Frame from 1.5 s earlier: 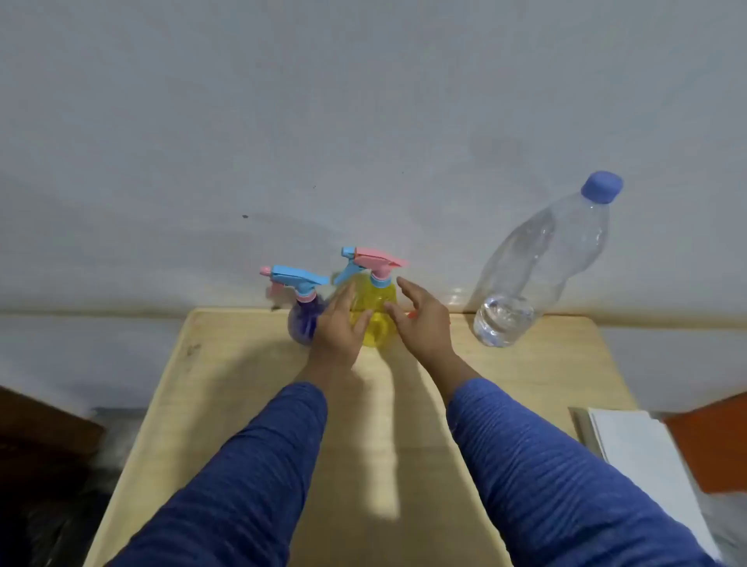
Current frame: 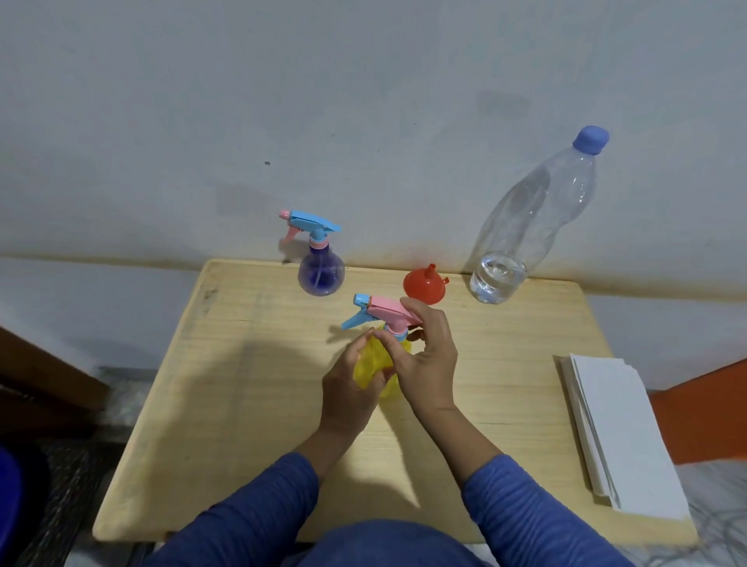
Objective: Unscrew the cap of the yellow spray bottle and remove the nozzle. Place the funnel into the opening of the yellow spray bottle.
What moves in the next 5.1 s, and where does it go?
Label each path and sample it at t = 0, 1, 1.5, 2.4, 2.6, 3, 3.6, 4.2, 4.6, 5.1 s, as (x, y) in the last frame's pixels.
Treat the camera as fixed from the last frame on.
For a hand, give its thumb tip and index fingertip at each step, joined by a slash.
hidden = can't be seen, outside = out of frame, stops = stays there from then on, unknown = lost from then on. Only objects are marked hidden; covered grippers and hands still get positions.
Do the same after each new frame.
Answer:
yellow spray bottle body: (376, 365) (379, 358) (380, 359) (384, 357) (386, 356) stops
pink spray nozzle with blue trigger: (389, 312) (404, 320) (404, 322) (397, 294) (380, 232) (387, 155) (430, 324) (430, 338) stops
red funnel: (425, 284) (425, 284) (425, 284) (425, 284) (425, 284) (425, 284) (425, 284) (425, 284) (432, 278) (440, 275)
left hand: (388, 373)/(368, 335) (389, 371)/(373, 329) (390, 368)/(371, 329) (393, 367)/(369, 331) (395, 368)/(372, 329) (393, 370)/(370, 329) (399, 365)/(373, 326) stops
right hand: (378, 331)/(403, 297) (393, 344)/(401, 286) (401, 344)/(398, 287) (388, 307)/(398, 252) (378, 259)/(397, 192) (389, 177)/(409, 122) (431, 337)/(445, 311) (432, 307)/(456, 281) (414, 293)/(435, 266) (422, 293)/(439, 258)

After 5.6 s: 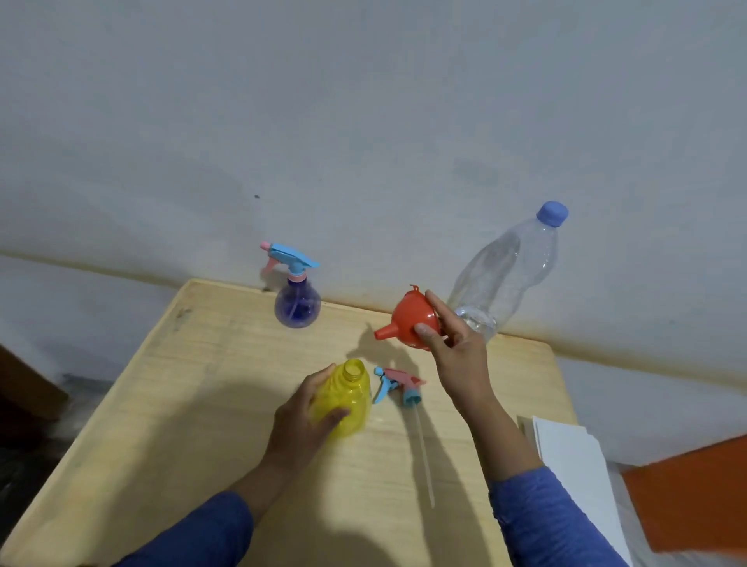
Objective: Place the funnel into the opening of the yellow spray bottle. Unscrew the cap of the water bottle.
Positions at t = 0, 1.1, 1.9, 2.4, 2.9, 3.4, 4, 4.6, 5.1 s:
red funnel: (413, 320) (355, 343) (363, 357) stops
clear plastic water bottle: (507, 276) (507, 276) (507, 276) (507, 276) (507, 276) (506, 294) (512, 295) (525, 376) (521, 393)
blue bottle cap: (552, 213) (552, 213) (552, 213) (552, 213) (552, 213) (555, 212) (559, 222) (586, 295) (598, 325)
left hand: (352, 409)/(337, 365) (350, 408)/(335, 368) (332, 403)/(316, 359) (336, 296)/(314, 294) (509, 241)/(482, 215) (559, 253)/(526, 223) (559, 260)/(522, 223) (576, 342)/(537, 286) (580, 376)/(550, 311)
right hand: (418, 323)/(428, 288) (362, 380)/(356, 359) (409, 353)/(409, 337) (452, 342)/(469, 332) (576, 235)/(594, 247) (530, 214)/(550, 205) (550, 229)/(550, 202) (574, 302)/(584, 261) (568, 325)/(580, 301)

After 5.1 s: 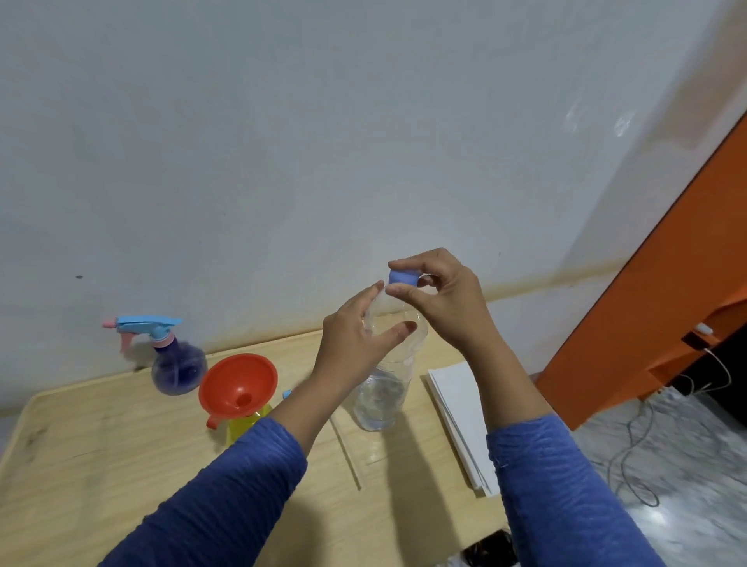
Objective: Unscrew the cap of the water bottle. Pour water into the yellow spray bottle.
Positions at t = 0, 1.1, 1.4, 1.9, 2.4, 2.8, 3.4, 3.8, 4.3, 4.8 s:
yellow spray bottle body: (245, 427) (245, 427) (245, 427) (245, 427) (245, 427) (245, 427) (258, 444) (256, 435) stops
clear plastic water bottle: (389, 354) (390, 353) (392, 352) (393, 349) (395, 349) (393, 350) (358, 354) (367, 353) (350, 337) (348, 329)
blue bottle cap: (404, 278) (446, 263) (452, 377) (430, 435) (424, 445) stops
left hand: (414, 321)/(383, 280) (412, 323)/(382, 277) (408, 325)/(383, 280) (410, 321)/(384, 278) (409, 321)/(383, 277) (400, 324)/(370, 280) (286, 442)/(223, 433) (274, 430)/(225, 418) stops
right hand: (388, 286)/(389, 265) (437, 274)/(435, 248) (440, 382)/(453, 366) (422, 440)/(431, 428) (413, 396)/(447, 358) (366, 369)/(424, 296) (337, 376)/(345, 280) (354, 383)/(303, 310) (353, 360)/(284, 317) (358, 348)/(283, 315)

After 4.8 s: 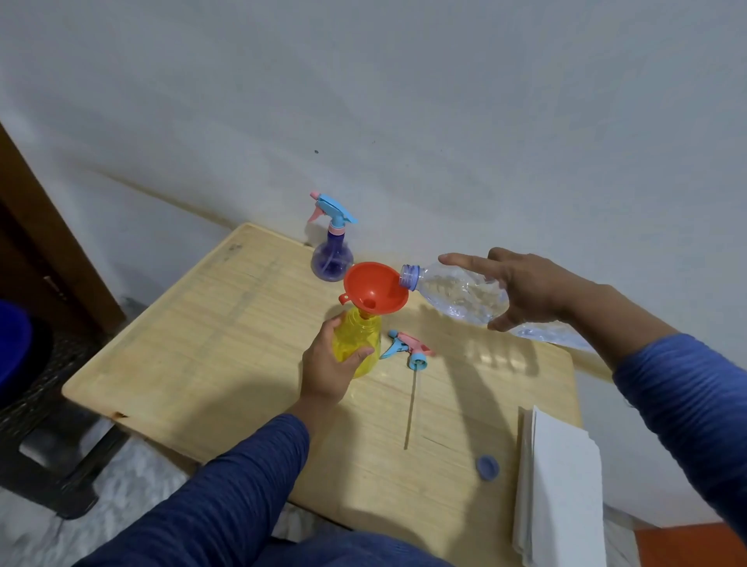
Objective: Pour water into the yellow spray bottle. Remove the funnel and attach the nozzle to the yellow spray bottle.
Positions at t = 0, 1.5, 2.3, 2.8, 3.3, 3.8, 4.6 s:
clear plastic water bottle: (490, 303) (491, 305) (526, 332) (527, 323) stops
right hand: (486, 329)/(444, 252) (468, 327)/(460, 236) (492, 324)/(606, 298) (501, 352)/(575, 346) (378, 317)/(388, 301) (385, 306)/(394, 291) (389, 301)/(393, 291)

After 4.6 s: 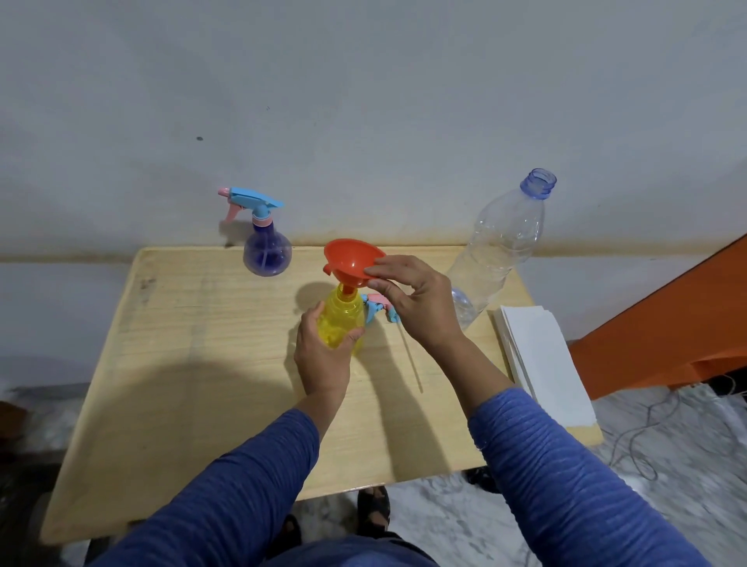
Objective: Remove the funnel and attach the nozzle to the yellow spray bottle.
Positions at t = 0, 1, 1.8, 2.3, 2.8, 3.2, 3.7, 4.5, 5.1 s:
pink spray nozzle with blue trigger: (379, 304) (379, 304) (381, 302) (404, 169) (388, 148) (341, 259) (331, 272) (337, 269) (345, 264)
red funnel: (354, 262) (352, 280) (318, 292) stops
right hand: (372, 281)/(371, 268) (373, 275)/(366, 274) (392, 306)/(396, 290) (415, 189)/(433, 150) (393, 171)/(412, 136) (345, 279)/(361, 226) (341, 294)/(332, 249) (337, 296)/(342, 246) (348, 291)/(348, 246)

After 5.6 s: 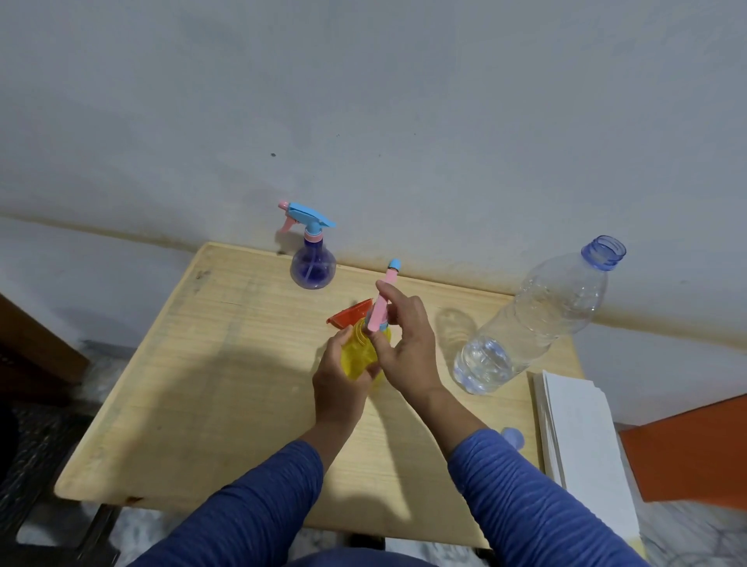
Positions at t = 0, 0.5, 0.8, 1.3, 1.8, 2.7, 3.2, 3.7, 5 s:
yellow spray bottle body: (361, 353) (362, 355) (361, 355) (360, 354) (359, 355) (359, 354) (359, 353) (357, 353) (402, 429)
pink spray nozzle with blue trigger: (383, 300) (384, 305) (382, 305) (379, 307) (381, 305) (380, 307) (381, 306) (382, 303) (358, 341)
left hand: (379, 364)/(351, 328) (382, 364)/(353, 332) (381, 364)/(352, 331) (379, 366)/(353, 332) (377, 367)/(352, 334) (378, 365)/(351, 331) (376, 365)/(351, 330) (376, 362)/(352, 330) (252, 398)/(210, 388)
right hand: (370, 330)/(377, 284) (371, 329)/(381, 286) (374, 330)/(379, 288) (366, 325)/(375, 289) (356, 326)/(379, 284) (368, 328)/(383, 276) (365, 328)/(389, 276) (359, 320)/(402, 265) (354, 338)/(341, 347)

